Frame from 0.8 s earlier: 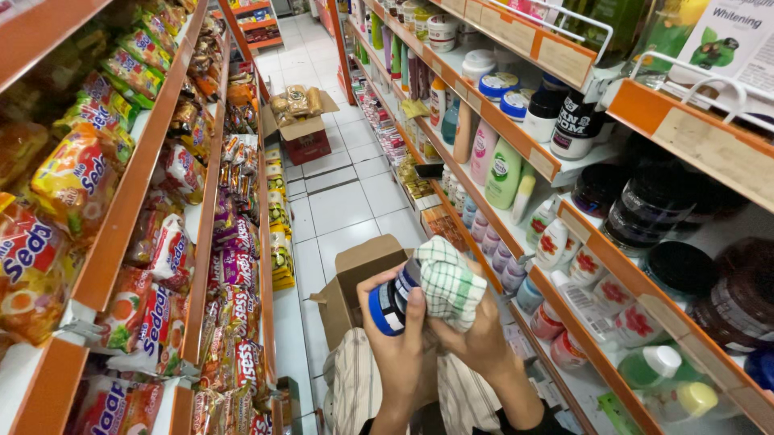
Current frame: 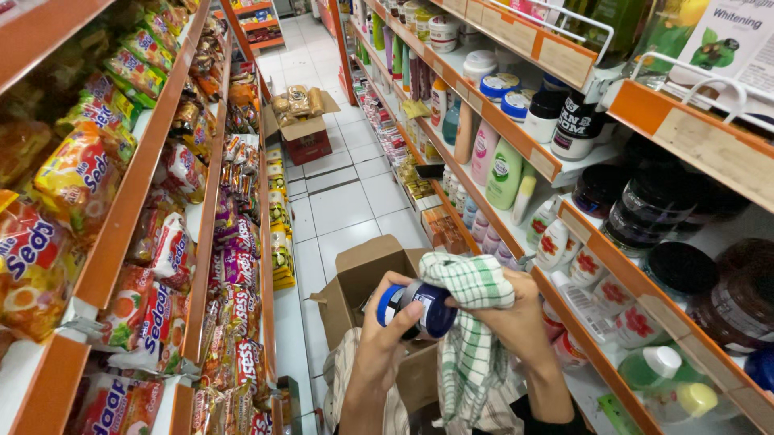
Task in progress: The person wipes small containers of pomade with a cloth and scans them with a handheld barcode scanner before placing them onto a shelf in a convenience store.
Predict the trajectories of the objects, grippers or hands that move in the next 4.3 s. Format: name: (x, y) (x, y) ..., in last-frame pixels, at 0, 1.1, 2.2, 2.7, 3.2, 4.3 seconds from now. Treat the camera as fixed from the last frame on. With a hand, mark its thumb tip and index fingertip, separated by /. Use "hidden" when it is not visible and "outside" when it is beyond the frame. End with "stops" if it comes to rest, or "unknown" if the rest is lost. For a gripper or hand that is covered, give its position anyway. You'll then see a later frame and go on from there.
blue pomade jar with black end: (394, 307) (398, 310) (419, 311) (436, 343) (395, 336) (564, 320)
navy and silver pomade jar: (431, 309) (427, 282) (448, 323) (465, 367) (425, 348) (631, 328)
green and white checked cloth: (469, 317) (451, 340) (480, 297) (502, 301) (493, 342) (657, 397)
left hand: (415, 302)/(411, 283) (449, 297)/(407, 276) (426, 324)/(449, 299) (458, 379)/(465, 335) (398, 357)/(420, 319) (625, 355)/(602, 294)
right hand: (453, 304)/(453, 277) (452, 289)/(444, 312) (492, 271)/(483, 255) (508, 273)/(517, 245) (572, 292)/(557, 255) (621, 351)/(648, 306)

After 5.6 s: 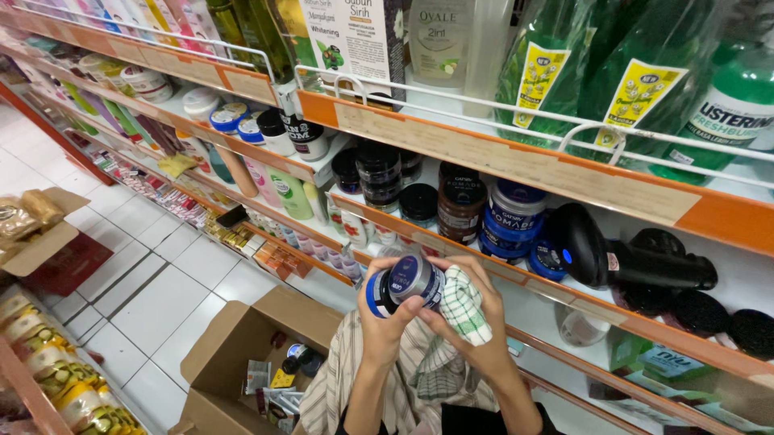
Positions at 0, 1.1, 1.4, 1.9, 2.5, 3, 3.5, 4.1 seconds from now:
blue pomade jar with black end: (382, 294) (358, 296) (344, 308) (353, 348) (314, 327) (327, 319) (317, 317) (314, 326)
navy and silver pomade jar: (415, 280) (395, 262) (387, 279) (402, 318) (358, 293) (370, 283) (358, 277) (352, 277)
green and white checked cloth: (457, 324) (432, 311) (434, 310) (428, 311) (386, 345) (397, 339) (386, 331) (384, 318)
black handheld barcode scanner: (605, 255) (605, 255) (605, 255) (605, 255) (605, 255) (595, 251) (625, 270) (525, 329)
left hand: (421, 297)/(401, 259) (374, 309)/(375, 276) (358, 329)/(363, 295) (360, 378)/(377, 352) (325, 344)/(338, 311) (337, 338)/(353, 303) (331, 332)/(342, 299) (328, 343)/(338, 312)
right hand: (419, 312)/(433, 261) (399, 291)/(415, 244) (457, 263)/(425, 257) (434, 242)/(411, 245) (588, 278)/(591, 258) (601, 285)/(608, 232) (624, 310)/(636, 255) (516, 371)/(516, 325)

